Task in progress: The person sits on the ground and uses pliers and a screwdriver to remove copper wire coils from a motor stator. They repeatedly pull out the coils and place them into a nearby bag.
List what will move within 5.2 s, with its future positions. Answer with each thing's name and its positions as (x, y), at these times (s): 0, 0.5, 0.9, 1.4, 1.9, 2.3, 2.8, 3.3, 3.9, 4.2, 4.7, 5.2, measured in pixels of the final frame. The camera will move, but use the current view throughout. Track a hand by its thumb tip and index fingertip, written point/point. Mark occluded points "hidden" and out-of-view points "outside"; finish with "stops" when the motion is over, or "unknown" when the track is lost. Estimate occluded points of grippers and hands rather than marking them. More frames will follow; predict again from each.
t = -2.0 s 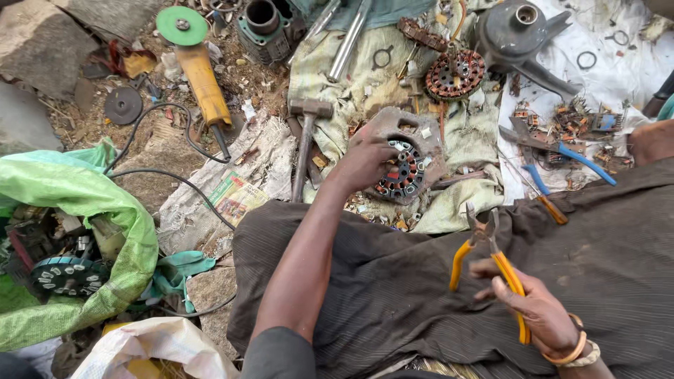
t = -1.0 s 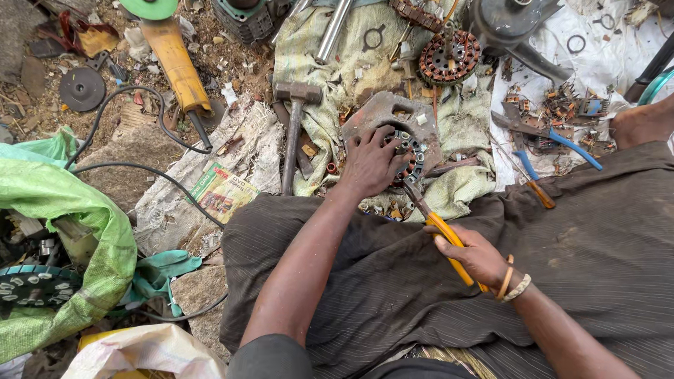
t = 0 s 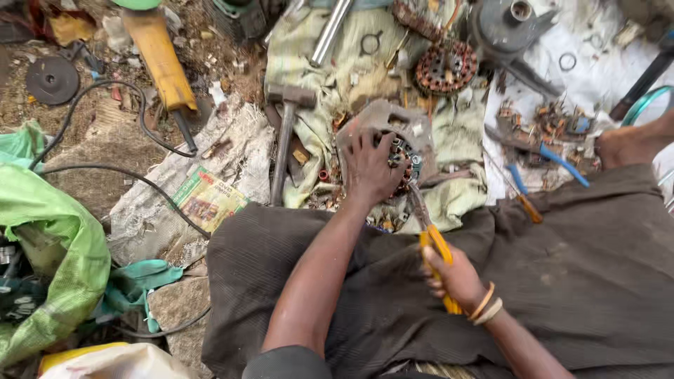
yellow-handled pliers: (431, 234) (483, 228) (449, 253) (433, 247) (419, 239) (429, 243) (434, 246) (411, 246) (432, 234) (428, 243) (469, 294) (451, 302)
teal motor stator with copper coils: (394, 164) (394, 162) (398, 164) (392, 169) (390, 170) (390, 168) (374, 163) (388, 169) (392, 171) (392, 173) (391, 170) (384, 167)
small copper wire coil: hidden hidden hidden hidden hidden hidden hidden hidden (408, 186) (408, 192) (441, 238) (427, 234)
left hand: (408, 167)/(393, 135) (409, 164)/(393, 135) (414, 165)/(399, 157) (392, 124)/(385, 148) (394, 134)/(381, 136) (385, 134)/(373, 136) (424, 151)/(424, 151) (392, 121)/(379, 130) (387, 135)/(377, 138) (387, 135)/(377, 138) (386, 131)/(377, 133) (430, 211)/(424, 227)
right hand: (428, 246)/(419, 246) (485, 242)/(446, 237) (451, 270)/(431, 265) (435, 268)/(421, 254) (418, 250)/(417, 239) (427, 263)/(401, 265) (438, 267)/(415, 260) (421, 256)/(405, 253) (435, 239)/(416, 245) (433, 249)/(405, 248) (473, 309)/(444, 299) (465, 327)/(423, 307)

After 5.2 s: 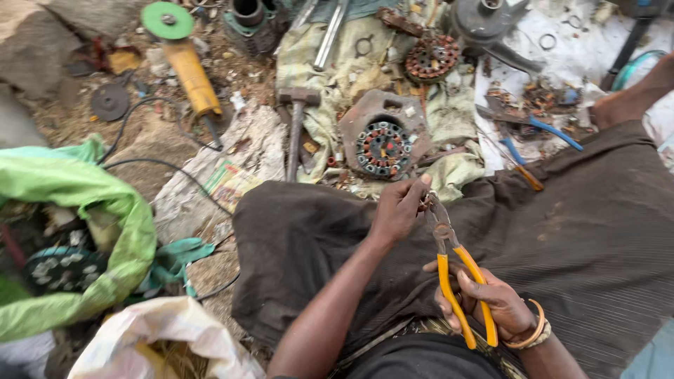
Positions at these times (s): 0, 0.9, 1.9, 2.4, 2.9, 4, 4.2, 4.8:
yellow-handled pliers: (451, 255) (481, 218) (437, 208) (441, 211) (419, 271) (412, 212) stops
left hand: (427, 179)/(425, 197) (32, 335)/(4, 318) (407, 154)/(403, 134) (412, 150)/(403, 126) (404, 213)/(396, 209) (384, 148)/(379, 137) (380, 146)/(373, 145) (378, 105)/(383, 123)
right hand: (463, 272)/(427, 265) (483, 218)/(471, 220) (442, 221)/(438, 202) (453, 215)/(449, 197) (429, 281)/(409, 271) (457, 218)/(464, 200) (512, 189)/(519, 178) (511, 190)/(525, 175)

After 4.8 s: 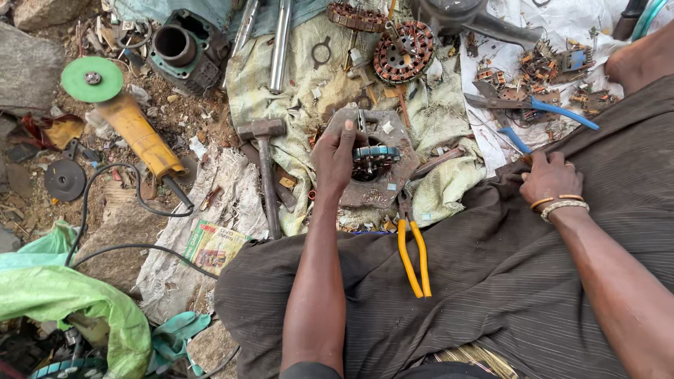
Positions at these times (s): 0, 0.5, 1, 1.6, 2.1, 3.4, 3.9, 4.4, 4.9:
orange-handled screwdriver: (522, 155) (528, 153) (479, 216) (467, 219) (462, 227) (469, 209) (439, 209) (464, 201) (428, 225)
teal motor stator with copper coils: (370, 157) (379, 186) (378, 191) (377, 173) (380, 174) (382, 175) (384, 177) (384, 183) (382, 170)
left hand: (349, 123)/(361, 137) (373, 157)/(365, 141) (360, 195)/(362, 161) (379, 146)/(370, 152) (380, 142)/(377, 151) (383, 143)/(376, 157) (384, 149)/(379, 163) (383, 146)/(379, 157) (384, 141)/(379, 153)
right hand: (520, 175)/(534, 154) (534, 168)/(542, 155) (485, 228)/(490, 211) (476, 233)/(480, 213) (471, 239)/(475, 221) (480, 223)/(483, 211) (453, 223)/(443, 202) (482, 218)/(473, 202) (444, 243)/(444, 225)

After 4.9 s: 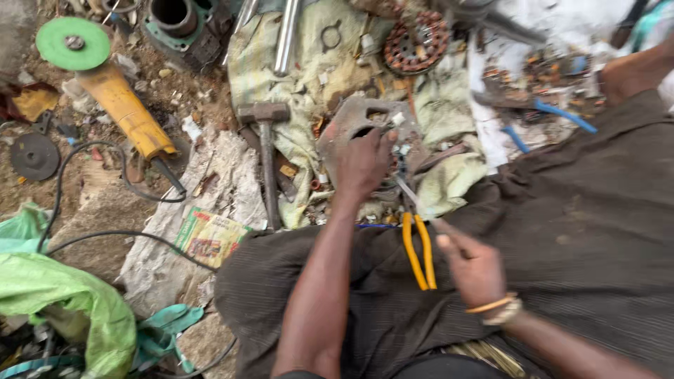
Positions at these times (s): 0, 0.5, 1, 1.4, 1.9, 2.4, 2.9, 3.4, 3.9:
orange-handled screwdriver: (432, 218) (448, 190) (440, 203) (424, 194) (511, 211) (494, 210) (468, 213) (460, 204) (464, 210)
teal motor stator with copper coils: (385, 162) (386, 167) (385, 167) (381, 164) (370, 165) (370, 162) (370, 162) (382, 166) (386, 167)
left hand: (393, 132)/(383, 144) (392, 139)/(383, 150) (391, 126)/(383, 139) (384, 134)/(379, 133) (413, 169)/(406, 158) (447, 200)/(449, 182) (406, 198)/(406, 194) (397, 137)/(382, 138) (396, 134)/(383, 140)
right hand: (445, 236)/(444, 219) (460, 204)/(440, 189) (446, 220)/(441, 200) (422, 206)/(423, 187) (504, 224)/(511, 203) (492, 227)/(497, 207) (468, 227)/(470, 208) (469, 220)/(466, 203) (474, 227)/(470, 213)

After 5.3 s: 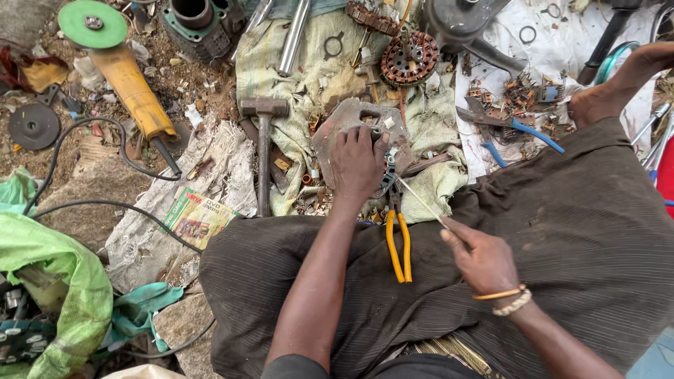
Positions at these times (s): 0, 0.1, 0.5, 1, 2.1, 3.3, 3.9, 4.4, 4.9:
orange-handled screwdriver: (440, 221) (443, 209) (439, 205) (419, 212) (419, 196) (424, 211) (428, 186) (422, 192) (422, 195)
left hand: (385, 137)/(372, 142) (381, 137)/(371, 151) (383, 135)/(369, 148) (385, 142)/(375, 140) (382, 131)/(373, 141) (386, 137)/(372, 141) (387, 141)/(374, 144) (387, 137)/(373, 140) (381, 152)/(368, 144)
right hand: (441, 236)/(440, 220) (446, 227)/(445, 210) (447, 217)/(441, 203) (430, 234)/(420, 208) (440, 217)/(423, 194) (438, 228)/(429, 205) (445, 197)/(431, 190) (433, 210)/(421, 196) (434, 209)/(422, 194)

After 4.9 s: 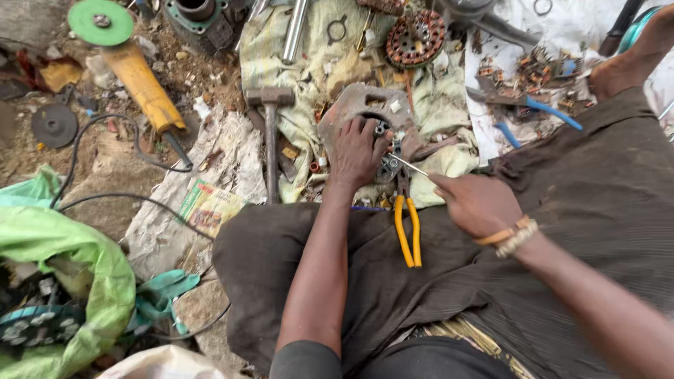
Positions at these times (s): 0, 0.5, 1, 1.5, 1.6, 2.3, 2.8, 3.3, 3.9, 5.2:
orange-handled screwdriver: (432, 178) (447, 205) (416, 206) (447, 201) (436, 204) (431, 195) (415, 144) (408, 206) hidden (477, 206)
teal motor stator with copper coils: (376, 154) (368, 145) (367, 146) (381, 145) (380, 144) (381, 156) (383, 158) (380, 153) (380, 158) (363, 150)
left hand: (389, 136)/(376, 128) (373, 160)/(360, 154) (352, 141)/(345, 125) (389, 142)/(382, 134) (391, 140)/(381, 131) (398, 110)/(375, 136) (406, 119)/(386, 136) (403, 114)/(389, 130) (401, 124)/(393, 121) (367, 137)/(361, 126)
right hand: (444, 192)/(432, 177) (453, 224)/(452, 204) (426, 223)/(422, 205) (451, 220)/(452, 202) (443, 224)/(442, 206) (441, 219)/(433, 197) (450, 157)/(440, 159) (418, 228)/(411, 200) (415, 154)/(404, 139) (485, 223)/(484, 203)

